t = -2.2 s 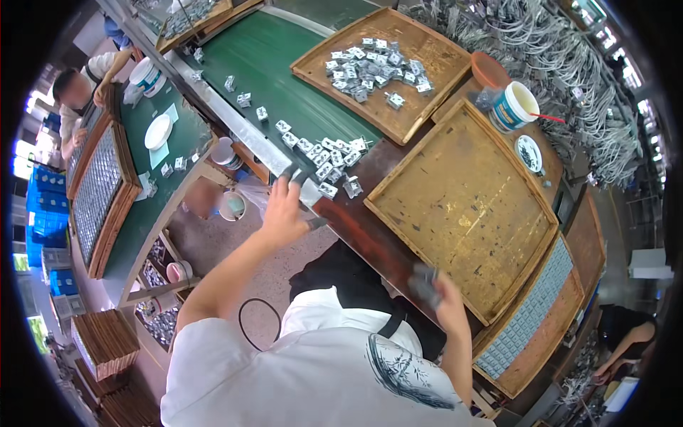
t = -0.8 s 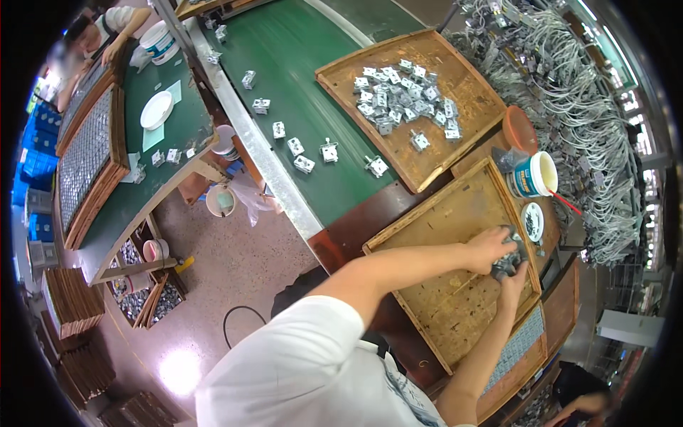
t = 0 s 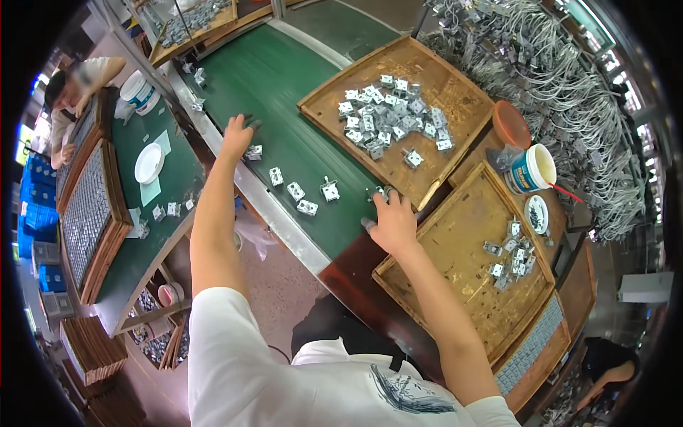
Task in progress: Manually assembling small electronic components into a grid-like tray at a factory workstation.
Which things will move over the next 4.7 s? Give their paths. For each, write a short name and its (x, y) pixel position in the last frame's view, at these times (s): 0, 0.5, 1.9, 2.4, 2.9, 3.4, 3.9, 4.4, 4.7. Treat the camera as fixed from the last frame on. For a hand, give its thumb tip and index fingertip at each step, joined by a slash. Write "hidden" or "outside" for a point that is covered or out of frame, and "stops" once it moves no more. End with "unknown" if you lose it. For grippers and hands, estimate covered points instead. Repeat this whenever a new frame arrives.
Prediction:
small handful of metal switch parts: (304, 194) (323, 200) (474, 218) (474, 218) (474, 218) hidden hidden hidden hidden
metal switch body: hidden hidden hidden hidden (510, 277) (490, 347) (475, 380) (467, 379) (463, 390)
gray plastic switch cover: hidden hidden (554, 321) (554, 314) (555, 341) (499, 367) (474, 382) (468, 381) (463, 390)
left hand: (258, 126)/(246, 115) (322, 194)/(320, 182) (466, 279)/(481, 272) (460, 273)/(477, 272) (484, 272)/(494, 261) (464, 339)/(476, 325) (446, 367)/(463, 357) (435, 375)/(466, 355) (440, 390)/(470, 368)
right hand: (366, 223)/(376, 196) (338, 219)/(335, 189) (553, 320)/(552, 320) (554, 313)/(553, 311) (557, 342)/(560, 334) (485, 362)/(495, 349) (455, 377)/(468, 371) (448, 374)/(461, 373) (435, 386)/(448, 371)

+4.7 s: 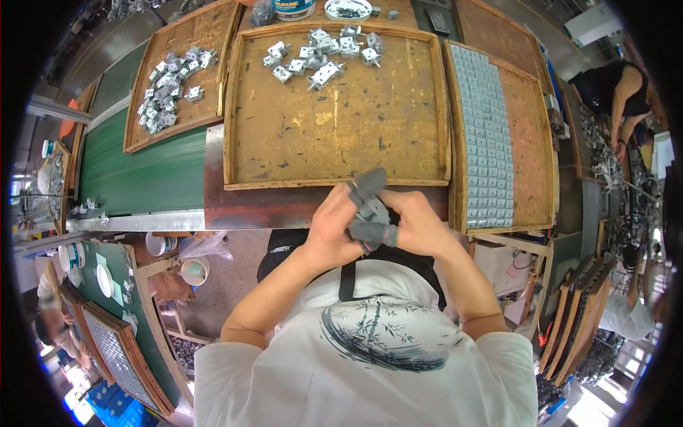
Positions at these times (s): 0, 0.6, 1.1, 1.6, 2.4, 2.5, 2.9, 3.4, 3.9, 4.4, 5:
metal switch body: (368, 211) (263, 179) (260, 168) (421, 148) (438, 149) stops
gray plastic switch cover: (374, 211) (268, 179) (266, 169) (423, 152) (438, 147) stops
metal switch body: hidden (366, 47) (366, 47) (366, 47) (366, 47) (363, 44) (375, 71) (397, 151) (403, 165) (421, 178) (429, 149)
gray plastic switch cover: hidden hidden hidden hidden (512, 74) (513, 75) (484, 133) (428, 155) (413, 167) (424, 181) (430, 147)
left hand: (381, 232)/(376, 180) (278, 186)/(261, 162) (269, 177)/(255, 154) (411, 166)/(413, 141) (385, 90)/(373, 71) (364, 66)/(354, 53) (361, 80)/(364, 60) (383, 175)/(387, 149) (385, 199)/(387, 154) (408, 215)/(415, 166) (403, 172)/(410, 156)
right hand: (364, 231)/(376, 205) (403, 188)/(405, 174) (407, 182)/(399, 169) (495, 123)/(495, 119) (508, 74)/(510, 71) (515, 77)/(515, 71) (479, 134)/(479, 122) (415, 177)/(422, 160) (409, 188)/(413, 176) (397, 209)/(405, 195) (509, 112)/(505, 107)

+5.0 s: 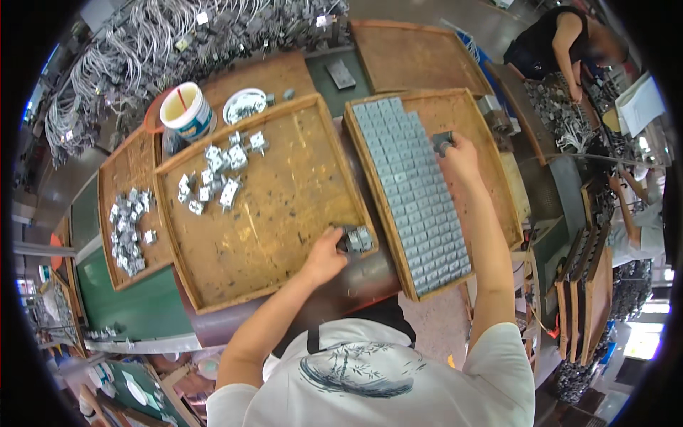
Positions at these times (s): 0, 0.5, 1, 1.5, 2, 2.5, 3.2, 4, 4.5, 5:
metal switch body: hidden (232, 192) (231, 199) (273, 268) (302, 283) (314, 269) (315, 266) (328, 272) (337, 280) (336, 257)
gray plastic switch cover: hidden (427, 114) (400, 180) (317, 268) (314, 282) (323, 270) (326, 268) (334, 274) (344, 281) (340, 261)
left hand: (346, 255)/(348, 237) (327, 244)/(321, 218) (237, 212)/(226, 205) (282, 275)/(274, 251) (307, 289)/(303, 264) (312, 291)/(310, 253) (309, 276)/(314, 236) (335, 282)/(325, 246) (354, 302)/(342, 257) (345, 272)/(342, 237)
right hand: (440, 144)/(435, 139) (424, 112)/(426, 114) (404, 172)/(401, 160) (324, 269)/(324, 247) (332, 280)/(330, 271) (343, 271)/(337, 261) (346, 274)/(340, 257) (340, 280)/(346, 262) (341, 296)/(350, 277) (366, 255)/(379, 246)

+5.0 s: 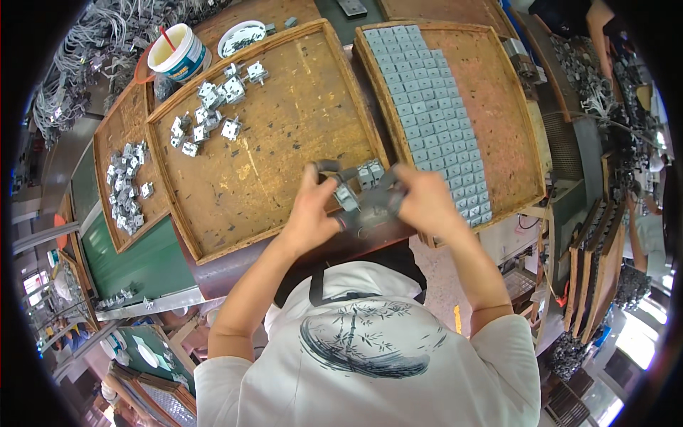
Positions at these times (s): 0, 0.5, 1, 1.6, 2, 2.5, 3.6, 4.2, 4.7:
metal switch body: (345, 196) (351, 185) stops
gray plastic switch cover: (349, 202) (351, 182) stops
metal switch body: (231, 129) (231, 129) (232, 129) (249, 132) (281, 228) (318, 224) (336, 193) stops
gray plastic switch cover: hidden (439, 59) (455, 52) (371, 160) (312, 222) (334, 222) (337, 189) stops
metal switch body: (190, 148) (190, 148) (190, 148) (190, 148) (190, 148) (190, 148) (190, 148) (188, 153) (241, 204)
gray plastic switch cover: hidden hidden hidden hidden hidden hidden (447, 69) (456, 69) (354, 167)
left hand: (354, 213)/(352, 174) (349, 198)/(347, 174) (248, 145)/(229, 135) (255, 147)/(252, 128) (300, 223)/(296, 198) (325, 228)/(324, 204) (338, 207)/(338, 179) (196, 147)/(183, 156) (255, 204)/(250, 181)
right hand: (378, 195)/(393, 185) (445, 60)/(448, 58) (456, 41)/(456, 39) (374, 153)/(373, 133) (335, 216)/(342, 196) (364, 217)/(358, 209) (453, 70)/(454, 68) (462, 61)/(462, 56) (350, 182)/(348, 156)

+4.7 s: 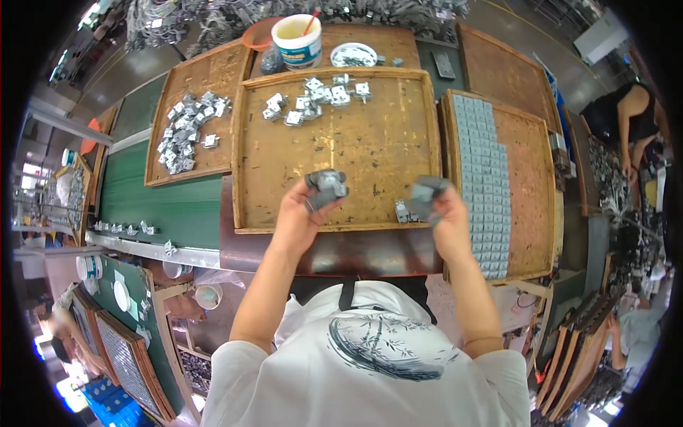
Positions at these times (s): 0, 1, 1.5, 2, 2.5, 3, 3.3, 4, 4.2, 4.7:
metal switch body: (331, 184) (379, 223) (396, 233) (401, 238) (408, 218) (417, 216) (410, 221) (388, 228) (387, 239) (389, 236)
gray plastic switch cover: (423, 193) (386, 231) (396, 239) (400, 249) (406, 227) (402, 229) (399, 231) (393, 234) (391, 242) (397, 239)
left hand: (329, 193)/(331, 173) (384, 246)/(379, 199) (403, 261)/(402, 215) (408, 266)/(405, 225) (408, 241)/(412, 200) (404, 240)/(411, 210) (401, 241)/(406, 209) (369, 235)/(386, 212) (368, 238)/(377, 232) (378, 240)/(391, 226)
right hand: (416, 204)/(420, 183) (390, 239)/(400, 222) (385, 253)/(396, 234) (395, 263)/(406, 246) (395, 237)/(410, 225) (409, 226)/(401, 216) (405, 227)/(398, 223) (397, 239)/(396, 220) (388, 243)/(398, 234) (397, 240)/(404, 232)

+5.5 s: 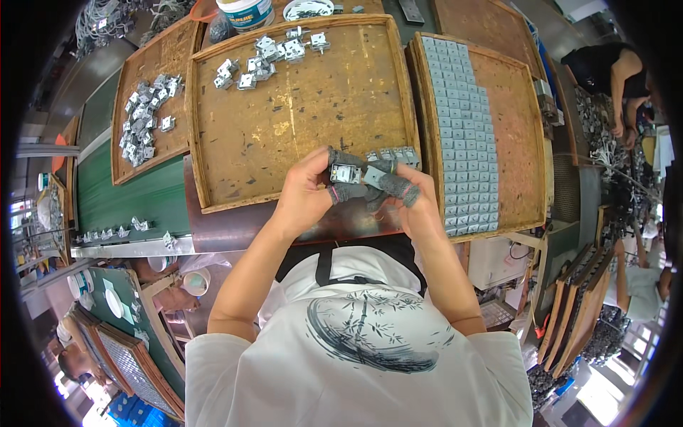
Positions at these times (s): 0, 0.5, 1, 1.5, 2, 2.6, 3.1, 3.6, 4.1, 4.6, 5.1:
metal switch body: (345, 174) (326, 160) (318, 142) (293, 146) (274, 149) stops
gray plastic switch cover: (375, 177) (398, 158) (359, 126) (323, 110) (344, 108) (349, 109) (344, 106) (393, 55) (385, 70) (381, 75) (380, 82)
left hand: (357, 190)/(356, 165) (322, 173)/(329, 142) (319, 154)/(322, 132) (309, 179)/(325, 162) (272, 150)/(268, 132) (337, 171)/(336, 153) (339, 157)/(341, 142) (346, 86)/(345, 77) (290, 10)/(291, 7) (294, 15)/(298, 15) (296, 19)/(299, 16)
right hand: (386, 176)/(370, 171) (408, 164)/(397, 147) (364, 131)/(356, 120) (339, 115)/(313, 105) (361, 117)/(336, 101) (364, 118)/(341, 99) (354, 114)/(341, 92) (399, 61)/(393, 46) (394, 77)/(384, 64) (390, 80)/(381, 69) (388, 86)/(377, 74)

